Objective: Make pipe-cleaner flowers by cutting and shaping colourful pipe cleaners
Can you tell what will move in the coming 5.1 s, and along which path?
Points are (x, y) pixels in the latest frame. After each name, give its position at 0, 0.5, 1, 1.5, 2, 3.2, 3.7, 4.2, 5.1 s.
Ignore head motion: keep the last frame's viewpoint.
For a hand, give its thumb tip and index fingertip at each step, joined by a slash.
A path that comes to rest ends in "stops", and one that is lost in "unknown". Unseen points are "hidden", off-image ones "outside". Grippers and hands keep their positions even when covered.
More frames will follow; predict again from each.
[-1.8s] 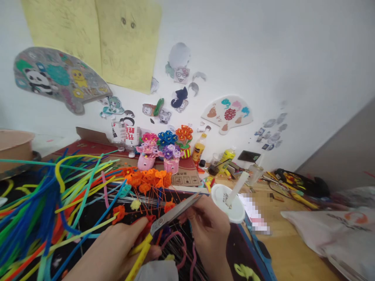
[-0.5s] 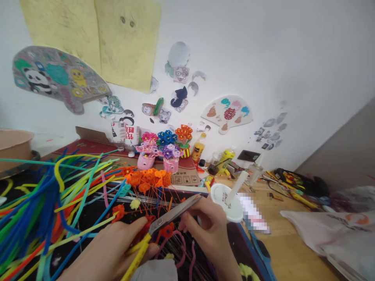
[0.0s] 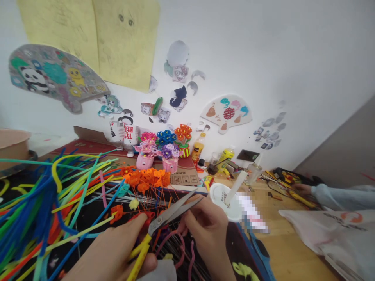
yellow and red handled scissors: (154, 226) (152, 227) (149, 228) (148, 229) (147, 226) (148, 231) (146, 224) (134, 216) (106, 198)
orange pipe-cleaner flower: hidden hidden hidden hidden hidden (165, 226) (167, 225) (159, 262) outside
left hand: (147, 257)/(151, 242) (146, 247)/(142, 245) (142, 249)/(135, 251) (145, 248)/(136, 254) (139, 249)/(139, 248) (147, 249)/(140, 257) (147, 248)/(139, 257) unknown
right hand: (183, 211)/(182, 221) (185, 204)/(181, 215) (184, 205)/(181, 216) (182, 205)/(180, 219) (183, 204)/(179, 218) (183, 205)/(180, 222) (180, 205)/(178, 214) (169, 215)/(170, 226) (161, 216)/(160, 207)

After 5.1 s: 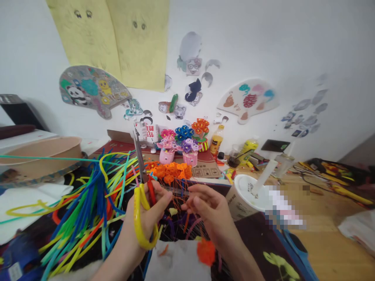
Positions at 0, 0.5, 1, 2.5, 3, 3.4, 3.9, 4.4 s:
yellow and red handled scissors: (144, 184) (145, 184) (157, 192) (177, 209) (177, 209) (178, 211) (180, 213) (182, 214)
orange pipe-cleaner flower: (206, 251) (210, 246) (234, 197) (273, 206) (272, 205) (274, 206) (279, 212) (279, 211)
left hand: (174, 191)/(162, 195) (173, 192)/(161, 197) (176, 197)/(170, 200) (180, 222)/(168, 219) (178, 220)/(173, 220) (174, 223)/(173, 221) (176, 227)/(174, 223) (180, 230)/(178, 228)
right hand: (192, 199)/(189, 193) (188, 209)/(190, 200) (203, 187)/(201, 191) (237, 188)/(232, 189) (237, 186)/(232, 189) (237, 188)/(232, 191) stops

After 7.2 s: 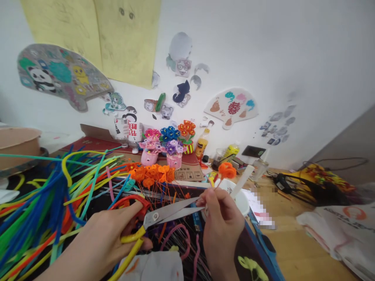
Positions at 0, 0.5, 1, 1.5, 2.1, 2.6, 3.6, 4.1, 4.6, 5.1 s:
orange pipe-cleaner flower: (227, 170) (218, 170) (210, 173) (209, 172) (219, 175) (216, 178) (214, 179) (218, 180) stops
left hand: (142, 236)/(138, 233) (146, 235)/(140, 228) (147, 233)/(144, 222) (148, 230)/(140, 226) (143, 230)/(139, 233) unknown
right hand: (209, 189)/(204, 203) (207, 187)/(205, 204) (207, 187)/(205, 204) (207, 186)/(206, 202) (201, 189)/(199, 196) (201, 188)/(202, 194) (202, 193)/(205, 201) (201, 195)/(204, 203) (200, 195)/(202, 201) (199, 195)/(200, 201)

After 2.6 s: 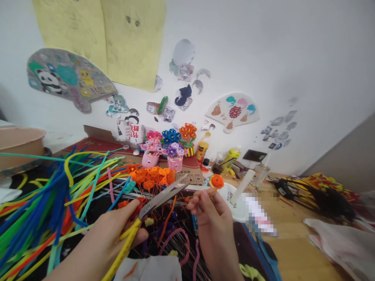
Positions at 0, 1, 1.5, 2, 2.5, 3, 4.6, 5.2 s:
yellow and red handled scissors: (147, 219) (149, 221) (148, 221) (148, 221) (147, 222) (142, 206) hidden (149, 221)
orange pipe-cleaner flower: (217, 182) (215, 182) (219, 184) (220, 184) (220, 185) (218, 182) (214, 187) (215, 190)
right hand: (202, 192)/(203, 198) (203, 196)/(206, 205) (201, 199)/(204, 207) (201, 198)/(203, 204) (199, 198)/(201, 205) (200, 193)/(203, 203) (202, 195)/(197, 198) (203, 197)/(198, 203)

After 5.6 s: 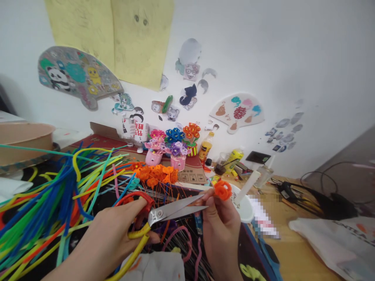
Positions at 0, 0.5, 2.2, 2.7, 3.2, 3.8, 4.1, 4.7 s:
left hand: (154, 232)/(140, 226) (153, 230)/(140, 227) (146, 226)/(145, 226) (149, 231)/(146, 228) unknown
right hand: (209, 196)/(203, 200) (210, 195)/(204, 200) (210, 196)/(210, 193) (213, 196)/(211, 194) (215, 196)/(210, 198) (216, 195)/(212, 198) stops

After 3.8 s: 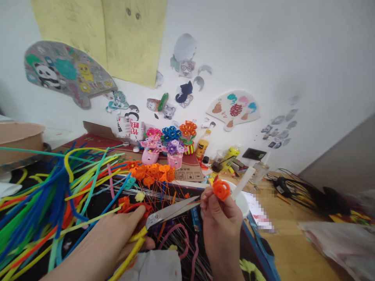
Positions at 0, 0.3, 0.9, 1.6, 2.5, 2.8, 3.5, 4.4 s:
yellow and red handled scissors: (151, 221) (150, 221) (149, 218) (150, 220) (148, 216) (146, 212) (150, 221) (151, 223)
left hand: (146, 228)/(143, 236) (145, 232)/(143, 236) (140, 231)/(139, 228) (143, 231)/(138, 233) (133, 237)/(143, 223) (147, 225)/(138, 223) (149, 234)/(141, 238) (149, 237)/(143, 243)
right hand: (210, 192)/(207, 196) (210, 192)/(207, 196) (211, 193)/(207, 198) (215, 191)/(212, 198) (218, 190)/(214, 190) (216, 191)/(212, 192) (214, 192)/(210, 198) (216, 192)/(211, 195)

